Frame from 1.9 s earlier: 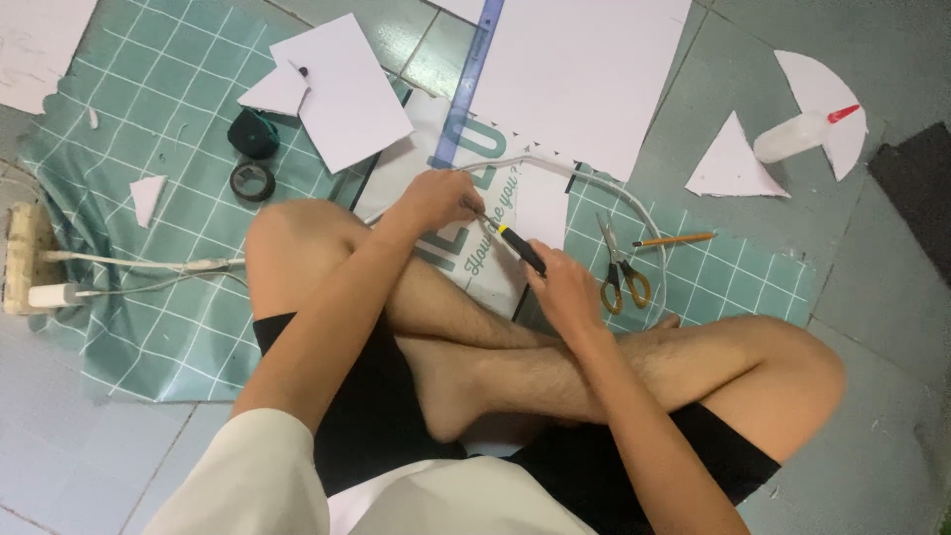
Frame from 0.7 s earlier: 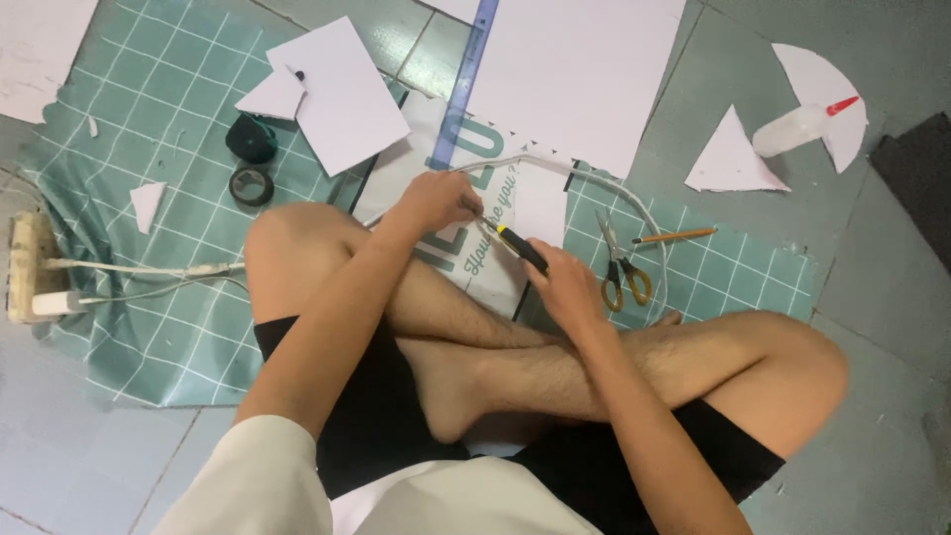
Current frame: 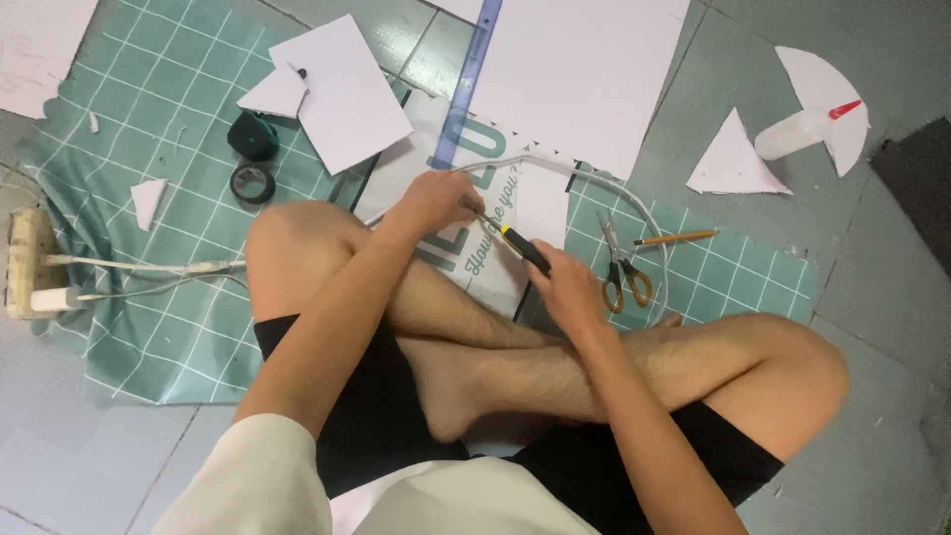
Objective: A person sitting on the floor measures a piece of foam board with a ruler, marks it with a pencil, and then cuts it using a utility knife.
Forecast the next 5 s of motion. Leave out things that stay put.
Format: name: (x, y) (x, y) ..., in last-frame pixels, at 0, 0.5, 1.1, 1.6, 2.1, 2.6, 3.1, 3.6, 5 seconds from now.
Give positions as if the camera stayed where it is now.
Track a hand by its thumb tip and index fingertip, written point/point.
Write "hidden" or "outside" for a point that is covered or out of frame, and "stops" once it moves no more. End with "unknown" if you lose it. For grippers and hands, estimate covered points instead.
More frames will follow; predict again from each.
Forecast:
right hand: (531, 267)/(534, 243) (529, 268)/(533, 245) (533, 268)/(535, 243) (533, 267)/(535, 242) (532, 265)/(533, 242) (543, 258)/(538, 234) stops

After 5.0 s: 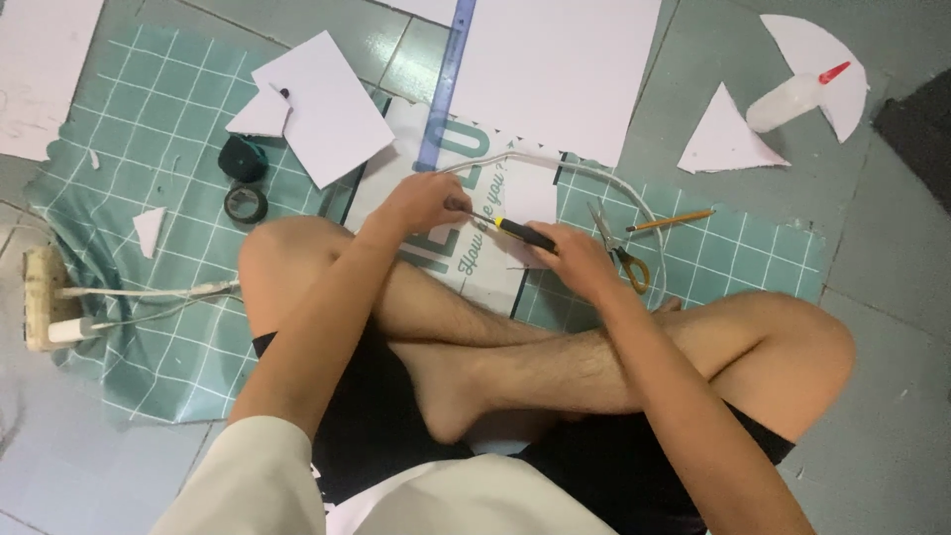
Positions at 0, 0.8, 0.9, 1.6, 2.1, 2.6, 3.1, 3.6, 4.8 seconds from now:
tiny white foam board piece: hidden hidden hidden hidden hidden (469, 220) (471, 217) (466, 222) (462, 255)
left hand: (463, 219)/(467, 211) (464, 220)/(467, 210) (463, 220)/(465, 210) (463, 219)/(468, 210) (464, 219)/(466, 208) (464, 220)/(468, 206) (464, 219)/(469, 210) (462, 223)/(464, 215) (457, 261)/(467, 255)
right hand: (535, 249)/(529, 224) (531, 247)/(523, 224) (532, 248)/(523, 223) (533, 250)/(525, 223) (532, 250)/(526, 223) (539, 254)/(532, 228) (543, 256)/(535, 232) (541, 245)/(541, 226) (525, 242)/(533, 254)

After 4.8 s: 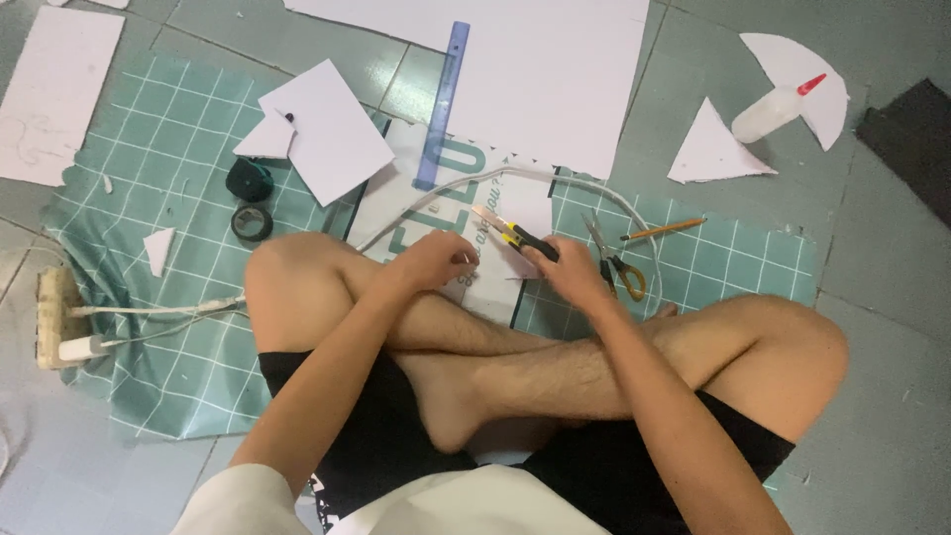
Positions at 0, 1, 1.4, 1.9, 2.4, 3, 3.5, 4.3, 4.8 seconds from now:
black and yellow utility knife: (523, 238) (516, 244) (510, 253) (511, 260) stops
tiny white foam board piece: (468, 262) (464, 250) (450, 239) (450, 240) (451, 239) (451, 237) (449, 240) hidden hidden
left hand: (464, 268)/(473, 262) (463, 258)/(468, 244) (450, 263)/(453, 240) (448, 254)/(452, 237) (450, 252)/(455, 237) (453, 253)/(458, 237) (453, 252)/(453, 244) (450, 250)/(459, 245) (453, 254)/(461, 248)
right hand: (528, 248)/(536, 260) (527, 258)/(528, 264) (523, 267)/(526, 268) (523, 275)/(527, 268) stops

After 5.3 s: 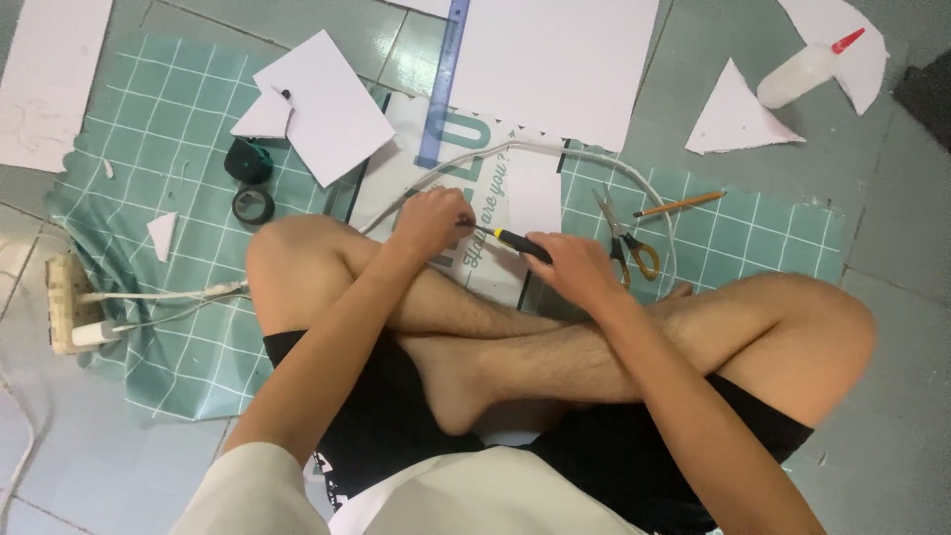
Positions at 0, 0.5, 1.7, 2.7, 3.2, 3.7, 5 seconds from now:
right hand: (530, 256)/(531, 237) (533, 258)/(534, 237) (534, 256)/(534, 236) (539, 259)/(539, 239) (538, 261)/(533, 242) (534, 263)/(530, 255) (528, 263)/(528, 258)

